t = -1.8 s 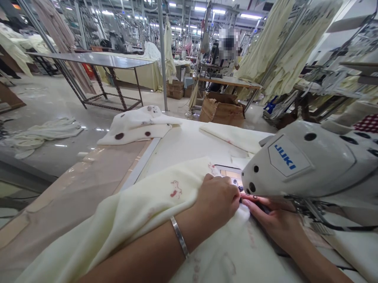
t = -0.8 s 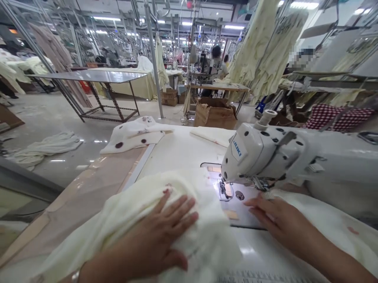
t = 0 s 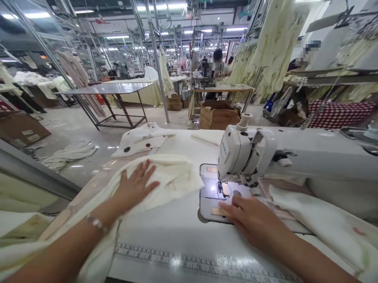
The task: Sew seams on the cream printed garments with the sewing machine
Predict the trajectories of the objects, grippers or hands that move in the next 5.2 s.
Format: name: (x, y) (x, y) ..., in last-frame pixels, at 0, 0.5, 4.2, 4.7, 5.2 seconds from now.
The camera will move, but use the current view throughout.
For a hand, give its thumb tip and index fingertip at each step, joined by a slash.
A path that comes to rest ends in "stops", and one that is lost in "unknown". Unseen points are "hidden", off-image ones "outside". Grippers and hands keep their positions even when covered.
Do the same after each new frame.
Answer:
cream printed garment: (133, 193) (148, 219) (154, 212) (194, 232) (197, 233)
left hand: (156, 182)/(153, 167) (160, 236)/(168, 200) (181, 240)/(184, 210) (220, 217)/(222, 205) (222, 209)/(220, 203)
right hand: (233, 214)/(220, 208) (244, 226)/(229, 222) (228, 198)/(234, 198) (242, 201)/(236, 194) (229, 224)/(225, 196)

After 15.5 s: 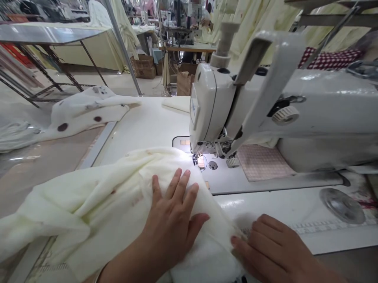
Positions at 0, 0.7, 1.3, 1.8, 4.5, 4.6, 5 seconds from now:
cream printed garment: (136, 204) (132, 191) (132, 158) (123, 208) (102, 216) (107, 214) (120, 206)
left hand: (202, 212)/(198, 188) (192, 190)/(191, 166) (182, 143)/(186, 130) (182, 162)/(178, 159) (184, 173)/(185, 173) (189, 184)/(186, 178) (203, 192)/(199, 169)
right hand: (243, 244)/(232, 243) (221, 222)/(209, 220) (199, 175)/(192, 170) (205, 224)/(208, 197) unknown

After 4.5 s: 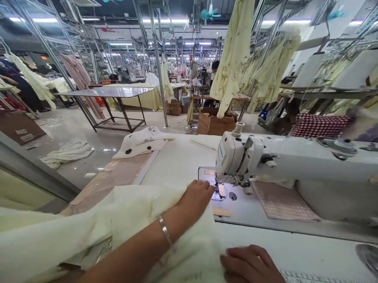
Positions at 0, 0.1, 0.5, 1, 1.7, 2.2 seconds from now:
cream printed garment: (148, 220) (151, 219) (162, 214) (170, 216) (168, 220) (163, 203)
left hand: (209, 198)/(209, 199) (213, 208)/(210, 203) (225, 217)/(220, 197) (222, 210)/(220, 202) (238, 278)/(234, 242) (220, 230)/(223, 208)

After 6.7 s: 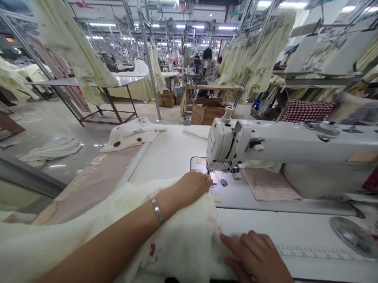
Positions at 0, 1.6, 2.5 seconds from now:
cream printed garment: (157, 232) (158, 201) (167, 194)
left hand: (208, 186)/(205, 189) (210, 198)/(212, 183) (204, 180)/(205, 182)
right hand: (231, 247)/(219, 232) (223, 174)/(225, 175) (214, 203)/(206, 200)

